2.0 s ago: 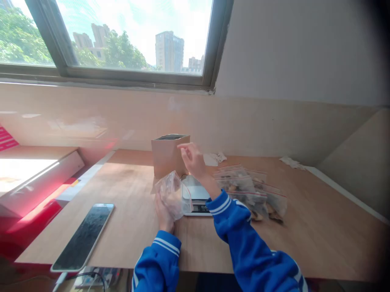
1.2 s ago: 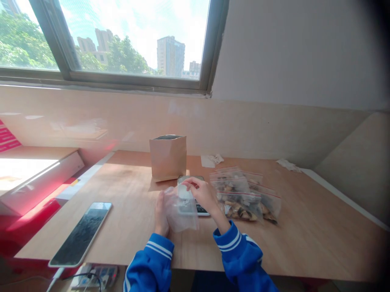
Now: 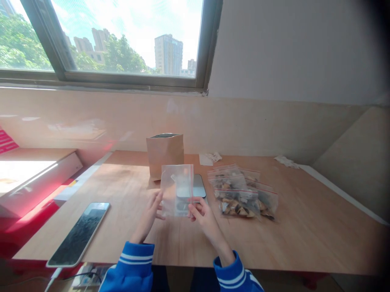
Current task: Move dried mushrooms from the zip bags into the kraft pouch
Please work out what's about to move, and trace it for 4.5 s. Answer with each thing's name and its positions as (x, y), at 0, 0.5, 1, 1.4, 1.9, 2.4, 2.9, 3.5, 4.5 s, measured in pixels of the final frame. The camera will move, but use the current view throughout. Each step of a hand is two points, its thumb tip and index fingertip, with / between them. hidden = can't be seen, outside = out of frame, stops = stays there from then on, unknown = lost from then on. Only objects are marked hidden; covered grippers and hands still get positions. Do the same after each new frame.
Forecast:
empty clear zip bag: (177, 190) (155, 197) (155, 197) (153, 201) stops
clear zip bag for mushrooms: (236, 204) (236, 202) (239, 208) (203, 216) (192, 220) (192, 209) (194, 218) (194, 222) (196, 216)
left hand: (161, 193)/(164, 191) (149, 197)/(139, 190) (159, 202)/(163, 195) (191, 202)/(191, 215) (191, 208)/(193, 217) (194, 209)/(197, 220) (195, 209)/(197, 219) (194, 209)/(195, 221) (172, 200)/(175, 217)
right hand: (189, 207)/(186, 203) (226, 209)/(234, 198) (237, 205)/(235, 204) (209, 213)/(202, 219) (200, 216)/(200, 226) (194, 214)/(195, 226) (196, 212)/(197, 226) (194, 213)/(189, 223) (217, 202)/(217, 216)

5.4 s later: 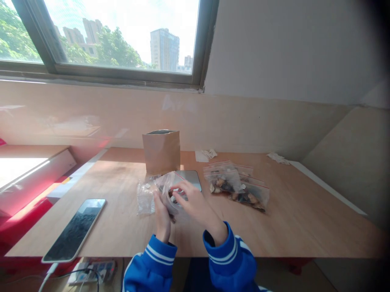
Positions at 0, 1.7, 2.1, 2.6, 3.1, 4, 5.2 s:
clear zip bag for mushrooms: (170, 192) (159, 190) (156, 189) (155, 189) (155, 190) (157, 190) (140, 198)
handful of dried mushrooms: hidden hidden (164, 185) (166, 181) (175, 158) (161, 135) hidden
left hand: (158, 190)/(174, 190) (157, 188)/(163, 184) (153, 186)/(162, 182) (151, 186)/(161, 181) (148, 190)/(153, 183) (149, 191)/(154, 183) (144, 190)/(147, 194)
right hand: (175, 193)/(170, 192) (159, 193)/(152, 186) (161, 187)/(160, 188) (163, 186)/(161, 185) (175, 156)/(175, 151) (162, 137)/(158, 137) (163, 177)/(158, 174)

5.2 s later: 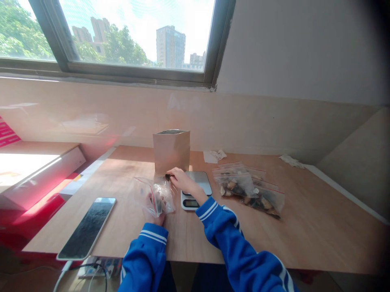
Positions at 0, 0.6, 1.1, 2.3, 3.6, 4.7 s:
clear zip bag for mushrooms: (150, 197) (152, 197) (156, 195) (160, 193) (171, 185) (167, 184)
right hand: (173, 177)/(167, 174) (172, 180)/(169, 182) (169, 172)/(166, 174) (166, 171)/(158, 177) (172, 197)/(170, 192) (169, 184)/(170, 182)

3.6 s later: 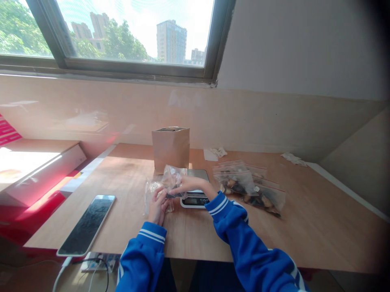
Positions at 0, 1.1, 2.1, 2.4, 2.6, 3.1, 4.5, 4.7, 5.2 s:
clear zip bag for mushrooms: (171, 183) (166, 182) (162, 182) (161, 184) stops
handful of dried mushrooms: hidden (172, 178) (177, 178) (177, 166) (179, 135) (169, 130) (165, 142) hidden hidden
left hand: (168, 192)/(164, 188) (165, 190)/(163, 186) (162, 190)/(161, 185) (161, 191)/(159, 187) stops
right hand: (171, 195)/(170, 190) (168, 182)/(170, 180) (171, 187)/(168, 181) (175, 167)/(174, 161) (177, 135)/(176, 129) (171, 131)/(166, 128) (164, 144)/(169, 145) (166, 145)/(172, 146) (171, 191)/(168, 192)

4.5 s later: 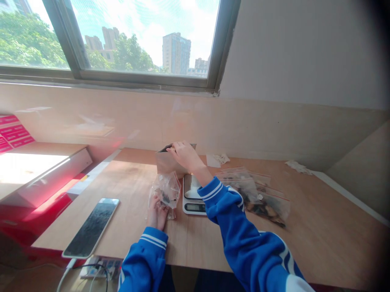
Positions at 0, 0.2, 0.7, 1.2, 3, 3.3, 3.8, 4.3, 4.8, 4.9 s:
handful of dried mushrooms: hidden hidden (165, 197) (166, 197) (173, 193) (173, 191) (176, 181) (187, 127) (182, 128) (180, 130)
right hand: (168, 150)/(173, 151) (170, 151)/(176, 151) (174, 196)/(171, 197) (174, 193)/(172, 195) (169, 196)/(166, 192) (168, 196)/(167, 191) (174, 182)/(176, 179) (183, 128)/(187, 125) (180, 131)/(180, 127) (179, 132)/(180, 128)

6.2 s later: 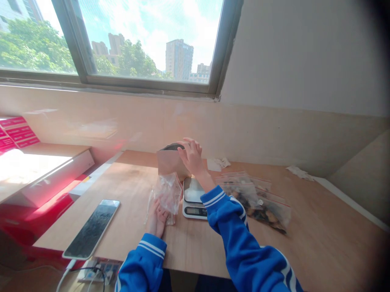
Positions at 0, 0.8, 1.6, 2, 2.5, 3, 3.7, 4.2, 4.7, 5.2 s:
empty clear zip bag: hidden (156, 204) (156, 204) (159, 205) (169, 203) (169, 202) (164, 202) stops
clear zip bag for mushrooms: (167, 195) (176, 193) (194, 190) (203, 188) (173, 201) (171, 202) (165, 202) stops
clear zip bag for mushrooms: (242, 191) (242, 191) (242, 191) (242, 191) (242, 191) (242, 191) (242, 192) (242, 197) (239, 198) (208, 212)
left hand: (161, 200)/(161, 193) (166, 201)/(165, 194) (179, 201)/(176, 196) (164, 207)/(166, 203) (165, 200)/(163, 197) (163, 202)/(158, 195) (159, 203)/(152, 187) (160, 199)/(150, 185) (194, 212)/(192, 197) (191, 206)/(188, 215)
right hand: (180, 150)/(177, 146) (185, 202)/(184, 192) (205, 208)/(202, 204) (216, 205)/(211, 202) (185, 213)/(183, 207) (224, 208)/(221, 202) (229, 216)/(225, 203) (226, 213)/(225, 210) (246, 204)/(246, 202) (212, 206)/(211, 209)

